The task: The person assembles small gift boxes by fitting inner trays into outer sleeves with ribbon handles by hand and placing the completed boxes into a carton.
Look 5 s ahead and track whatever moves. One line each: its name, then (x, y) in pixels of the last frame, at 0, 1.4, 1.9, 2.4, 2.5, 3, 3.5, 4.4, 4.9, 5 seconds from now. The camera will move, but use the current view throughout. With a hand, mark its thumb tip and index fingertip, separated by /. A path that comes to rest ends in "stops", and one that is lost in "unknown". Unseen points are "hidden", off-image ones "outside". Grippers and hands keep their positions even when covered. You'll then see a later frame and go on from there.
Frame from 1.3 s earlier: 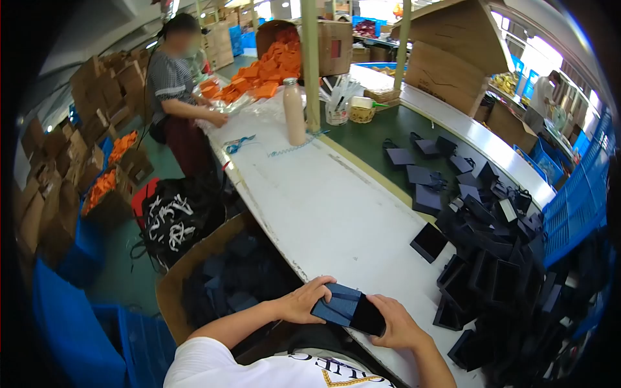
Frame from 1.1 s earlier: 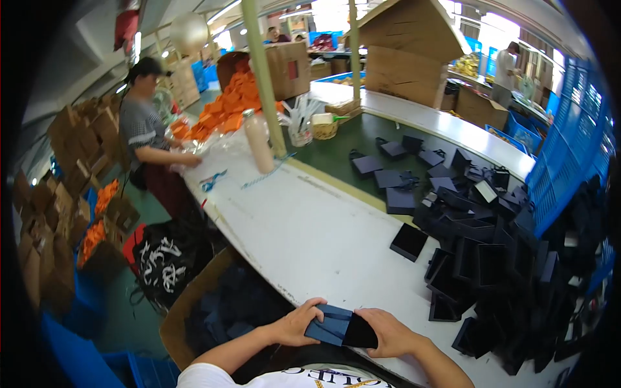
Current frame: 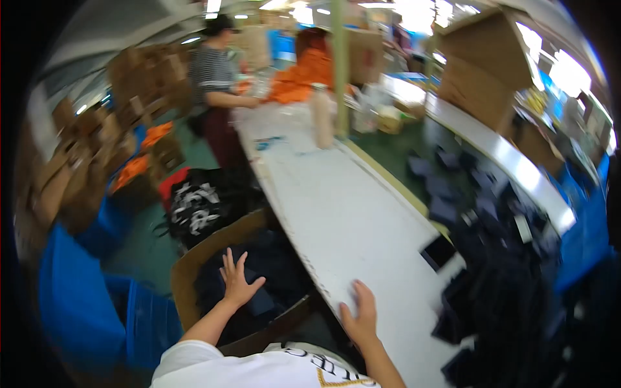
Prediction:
navy box sleeve with ribbon handles: (441, 209) (430, 214) (362, 282) (364, 287) (368, 284) (359, 287) (362, 290) (337, 281) (335, 288) (335, 288)
black inner tray: (506, 301) (506, 301) (506, 301) (506, 301) (506, 301) (506, 301) (492, 289) (384, 320) (376, 289) (375, 291)
left hand: (257, 278)/(242, 255) (424, 213)/(422, 210) (369, 271)/(371, 259) (384, 280)/(380, 275) (368, 282)/(364, 275) (342, 304)/(338, 282) (345, 307)/(344, 286) (324, 300)/(324, 280) (322, 307)/(320, 288) (322, 307)/(320, 288)
right hand: (341, 305)/(353, 284) (348, 301)/(352, 291) (341, 310)/(342, 293) (343, 310)/(342, 294) (342, 309)/(342, 294) (427, 308)/(440, 298) (474, 314)/(479, 314) (377, 336)/(399, 300) (371, 307)/(388, 267) (371, 310)/(387, 268)

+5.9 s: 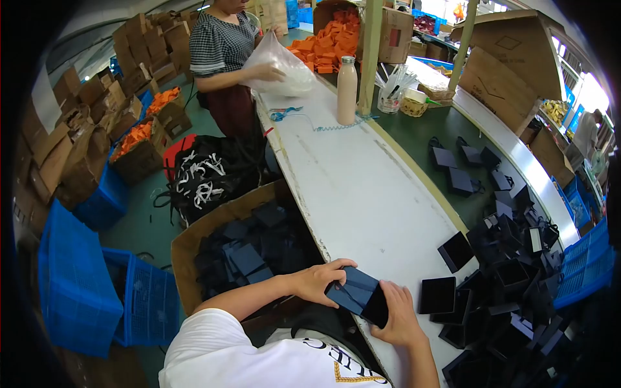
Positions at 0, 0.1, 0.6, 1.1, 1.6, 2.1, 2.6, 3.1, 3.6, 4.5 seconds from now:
navy box sleeve with ribbon handles: (352, 289) (353, 294) (367, 307) (267, 253) hidden hidden hidden hidden hidden hidden
navy box sleeve with ribbon handles: (460, 180) (460, 180) (460, 180) (460, 180) (460, 180) (462, 183) (419, 235) (386, 286) (389, 286) (366, 268)
left hand: (334, 306)/(337, 285) (334, 310)/(339, 289) (360, 324)/(368, 302) (278, 268)/(259, 244) (414, 222)/(418, 207) (455, 197)/(459, 172) (401, 252)/(419, 215) (395, 269)/(398, 260) (407, 269)/(405, 260) (343, 274)/(350, 257)
right hand: (373, 326)/(383, 283) (375, 332)/(384, 288) (371, 298)/(399, 268) (376, 302)/(397, 279) (372, 302)/(386, 286) (382, 297)/(390, 285) (381, 301)/(388, 289) (364, 313)/(369, 294) (356, 309)/(365, 293) (426, 301)/(432, 297)

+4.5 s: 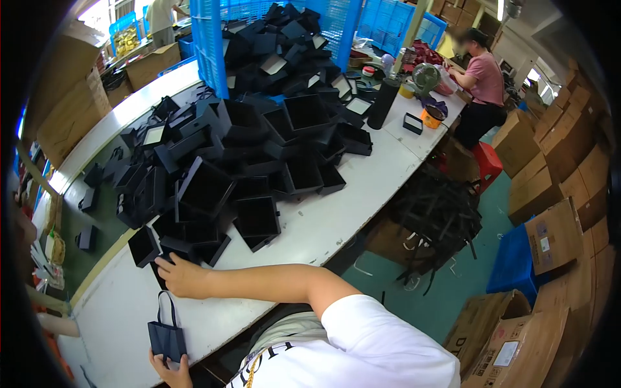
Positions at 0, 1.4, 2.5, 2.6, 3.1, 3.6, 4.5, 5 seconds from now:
navy box sleeve with ribbon handles: (167, 340) (165, 363) hidden hidden hidden hidden hidden hidden
black inner tray: (167, 272) (171, 334) hidden hidden hidden hidden hidden hidden
navy box sleeve with ribbon handles: (87, 238) (87, 238) (87, 238) (87, 238) (87, 238) (91, 239) (177, 328) (171, 327)
left hand: (179, 359)/(162, 355) (193, 372)/(167, 368) outside (144, 387)/outside (99, 255)/(83, 254) (94, 249)/(81, 236) (160, 312)/(157, 320) (192, 348)/(175, 347)
right hand: (176, 289)/(174, 281) (191, 339)/(150, 324) (192, 342)/(165, 327) (191, 339)/(171, 327) (188, 332)/(173, 321) (187, 327)/(181, 322) (205, 340)/(189, 336) (200, 337)/(183, 333)

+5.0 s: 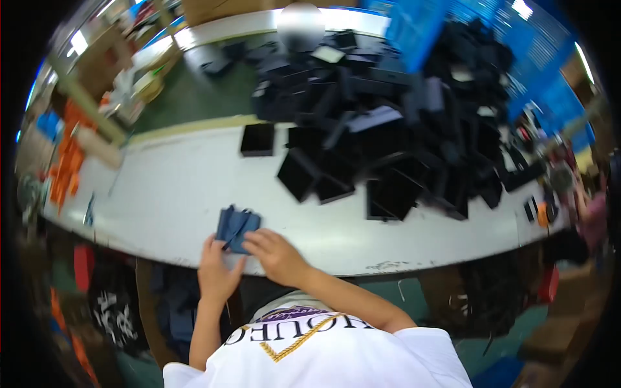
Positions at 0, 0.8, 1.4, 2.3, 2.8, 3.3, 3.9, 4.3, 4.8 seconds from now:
navy box sleeve with ribbon handles: (238, 230) (222, 240) (215, 246) (207, 261) (210, 272) (194, 301) hidden hidden hidden
black inner tray: (298, 175) (280, 197) (294, 236) (222, 214) (243, 250) hidden hidden hidden hidden
navy box sleeve with ribbon handles: (262, 91) (262, 91) (262, 91) (262, 91) (262, 91) (262, 91) (262, 91) (262, 91) (239, 87)
left hand: (241, 260)/(225, 249) (228, 266)/(214, 255) (227, 271)/(204, 262) (223, 281)/(202, 280) (228, 287)/(201, 275) (220, 305)/(188, 307) (170, 285)/(162, 280) (249, 111)/(233, 95) (236, 104)/(234, 83)
right hand: (260, 257)/(248, 243) (296, 185)/(289, 178) (293, 268)/(280, 209) (230, 231)/(215, 190) (255, 268)/(213, 238) (185, 279)/(175, 230) (247, 251)/(236, 235) (247, 245)/(243, 226) (252, 239)/(246, 226)

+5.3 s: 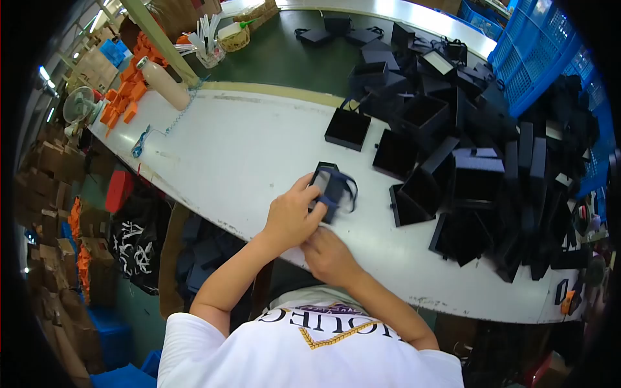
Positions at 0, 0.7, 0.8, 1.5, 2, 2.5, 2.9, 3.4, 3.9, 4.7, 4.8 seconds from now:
navy box sleeve with ribbon handles: (325, 191) (349, 216) (346, 225) (330, 233) (290, 224) (280, 231) (286, 234) (280, 233) (281, 243) (295, 241) (296, 241)
black inner tray: (475, 154) (475, 154) (475, 154) (473, 165) (369, 244) (362, 237) (334, 201) (320, 198) (324, 225) hidden hidden
left hand: (325, 208)/(316, 200) (375, 230)/(364, 232) (377, 230)/(375, 224) (323, 248)/(309, 247) (282, 250)/(267, 245) (277, 256)/(256, 250) (290, 258)/(268, 257) (286, 257)/(265, 256) (283, 269)/(263, 260) (295, 252)/(287, 244) (287, 243)/(285, 240)
right hand: (307, 255)/(299, 239) (345, 236)/(366, 215) (350, 235)/(356, 224) (478, 167)/(475, 150) (392, 243)/(394, 233) (373, 230)/(383, 222) (348, 191)/(351, 174) (328, 188)/(335, 173) (321, 212)/(320, 197) (320, 216)/(309, 198) (326, 222)/(318, 207)

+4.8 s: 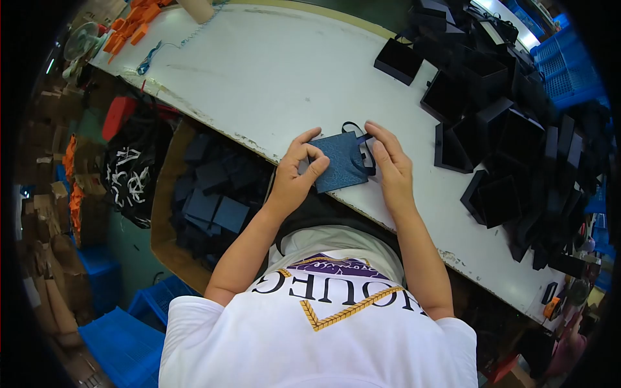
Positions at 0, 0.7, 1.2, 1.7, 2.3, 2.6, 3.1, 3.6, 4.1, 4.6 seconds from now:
navy box sleeve with ribbon handles: (338, 161) (346, 167) (345, 169) (344, 170) (343, 170) (345, 169) (344, 170) (345, 170) (346, 172) (336, 166)
left hand: (326, 162)/(322, 159) (350, 145)/(350, 145) (348, 128)/(348, 128) (345, 128)/(344, 128) (343, 128)/(342, 127) (343, 128)/(343, 127) (346, 130)/(344, 130) (344, 131)/(344, 129) (336, 133)/(340, 117) (339, 202)/(339, 157)
right hand: (380, 144)/(368, 127) (366, 167)/(362, 155) (362, 173)/(353, 160) (349, 169)/(350, 173) (366, 170)/(355, 164) (355, 172)/(355, 173) (346, 157)/(351, 178) (368, 172)/(359, 173) (365, 176)/(361, 166) (394, 173)/(389, 169)

